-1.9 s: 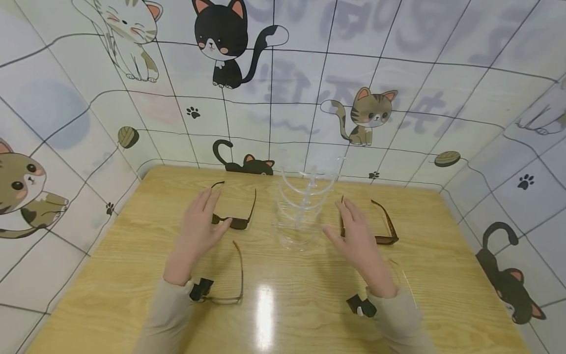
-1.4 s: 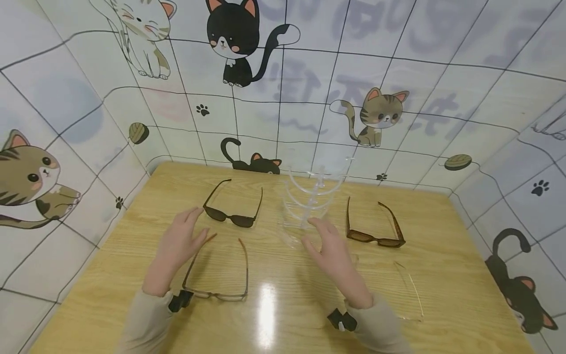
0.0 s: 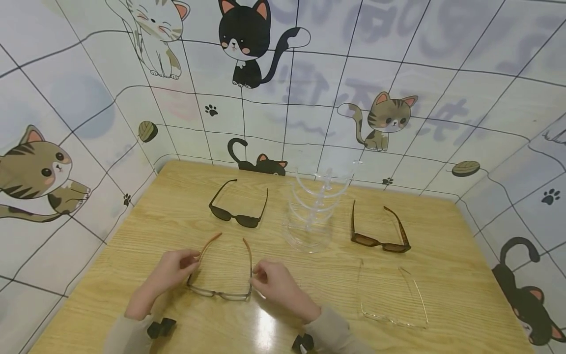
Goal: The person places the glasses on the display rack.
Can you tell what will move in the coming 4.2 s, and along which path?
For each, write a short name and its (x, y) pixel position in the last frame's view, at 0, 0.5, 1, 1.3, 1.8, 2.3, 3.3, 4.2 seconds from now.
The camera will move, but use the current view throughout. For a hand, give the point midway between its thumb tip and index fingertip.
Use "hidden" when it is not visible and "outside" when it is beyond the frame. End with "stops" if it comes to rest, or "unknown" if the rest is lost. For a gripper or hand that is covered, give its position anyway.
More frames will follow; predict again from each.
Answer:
gray-framed eyeglasses with orange temple tips: (219, 293) (219, 292) (225, 291) (232, 288) (246, 282) (263, 279) (291, 277) (311, 248)
left hand: (203, 260) (203, 262) (206, 259) (211, 257) (224, 252) (239, 250) (269, 246) (287, 224)
right hand: (254, 279) (253, 286) (257, 285) (264, 282) (278, 277) (296, 275) (324, 276) (341, 244)

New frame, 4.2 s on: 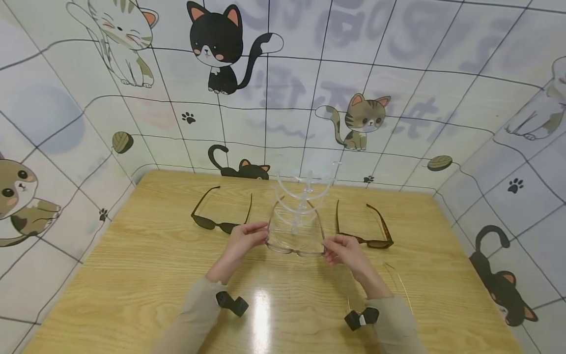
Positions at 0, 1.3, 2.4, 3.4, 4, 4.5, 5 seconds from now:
gray-framed eyeglasses with orange temple tips: (294, 251) (295, 228) (294, 228) stops
left hand: (271, 228) (273, 211) (272, 213) (261, 214) (240, 220) (223, 224) (206, 226)
right hand: (326, 244) (325, 219) (323, 220) (331, 224) (316, 229) (297, 234) (277, 234)

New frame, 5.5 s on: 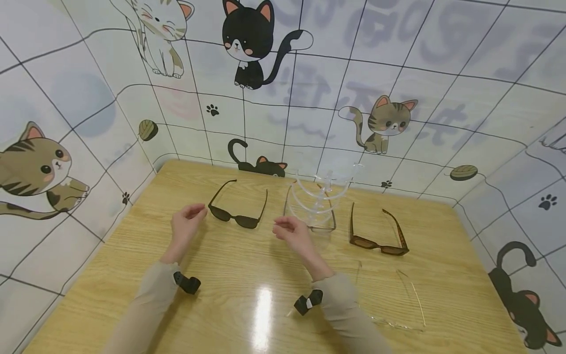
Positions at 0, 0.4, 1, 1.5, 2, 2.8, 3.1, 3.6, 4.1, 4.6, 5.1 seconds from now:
black sunglasses: (233, 216) (233, 216) (233, 217) (233, 216) (229, 218) (223, 222) (223, 225) (227, 234) (239, 245) (255, 256) (269, 262)
left hand: (209, 208) (207, 199) (212, 195) (213, 197) (208, 200) (200, 202) (199, 206) (200, 214) (209, 223) (224, 233) (241, 238)
right hand: (277, 225) (271, 219) (264, 216) (263, 215) (260, 214) (257, 214) (258, 216) (264, 224) (278, 236) (293, 250) (310, 260)

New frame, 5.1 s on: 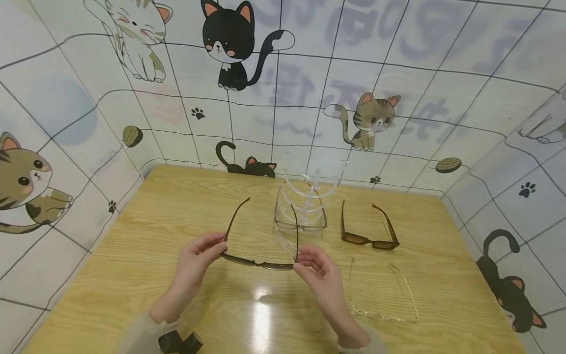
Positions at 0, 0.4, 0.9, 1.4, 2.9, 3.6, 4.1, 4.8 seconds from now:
black sunglasses: (258, 264) (270, 268) (285, 264) (299, 247) (305, 213) stops
left hand: (230, 240) (241, 243) (256, 238) (270, 223) (281, 195) (280, 195) (276, 198) (281, 218)
right hand: (300, 259) (312, 267) (327, 264) (339, 244) (338, 206) (338, 207) (344, 209) (366, 228)

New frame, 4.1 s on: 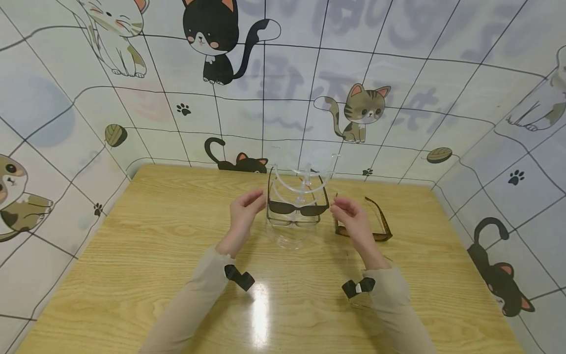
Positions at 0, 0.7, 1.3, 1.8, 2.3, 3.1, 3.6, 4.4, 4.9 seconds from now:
thin gold-framed eyeglasses: (381, 310) (381, 310) (381, 310) (381, 310) (381, 310) (383, 308) (383, 308) (378, 294) (369, 284)
left hand: (267, 194) (273, 215) (294, 233) (321, 254) (346, 272) (353, 286) (352, 286) (347, 269) (338, 259)
right hand: (336, 203) (358, 223) (380, 240) (393, 253) (410, 271) (414, 288) (413, 290) (409, 278) (402, 264)

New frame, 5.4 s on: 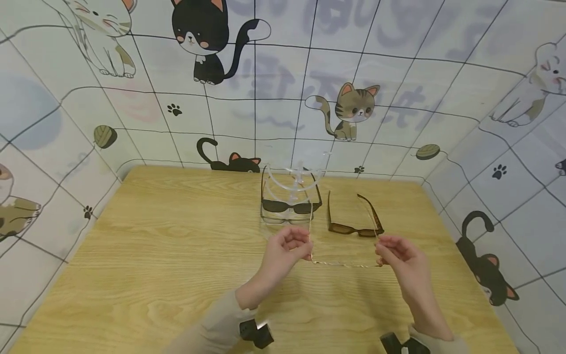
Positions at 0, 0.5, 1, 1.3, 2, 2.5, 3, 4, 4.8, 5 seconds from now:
thin gold-framed eyeglasses: (345, 265) (326, 250) (310, 227) (301, 212) (292, 193) stops
left hand: (315, 242) (295, 228) (278, 208) (272, 193) (265, 176) (264, 176) (265, 177) (263, 183) (271, 207) (276, 211)
right hand: (381, 242) (362, 227) (346, 205) (338, 194) (327, 178) (326, 177) (326, 179) (329, 183) (344, 201) (348, 205)

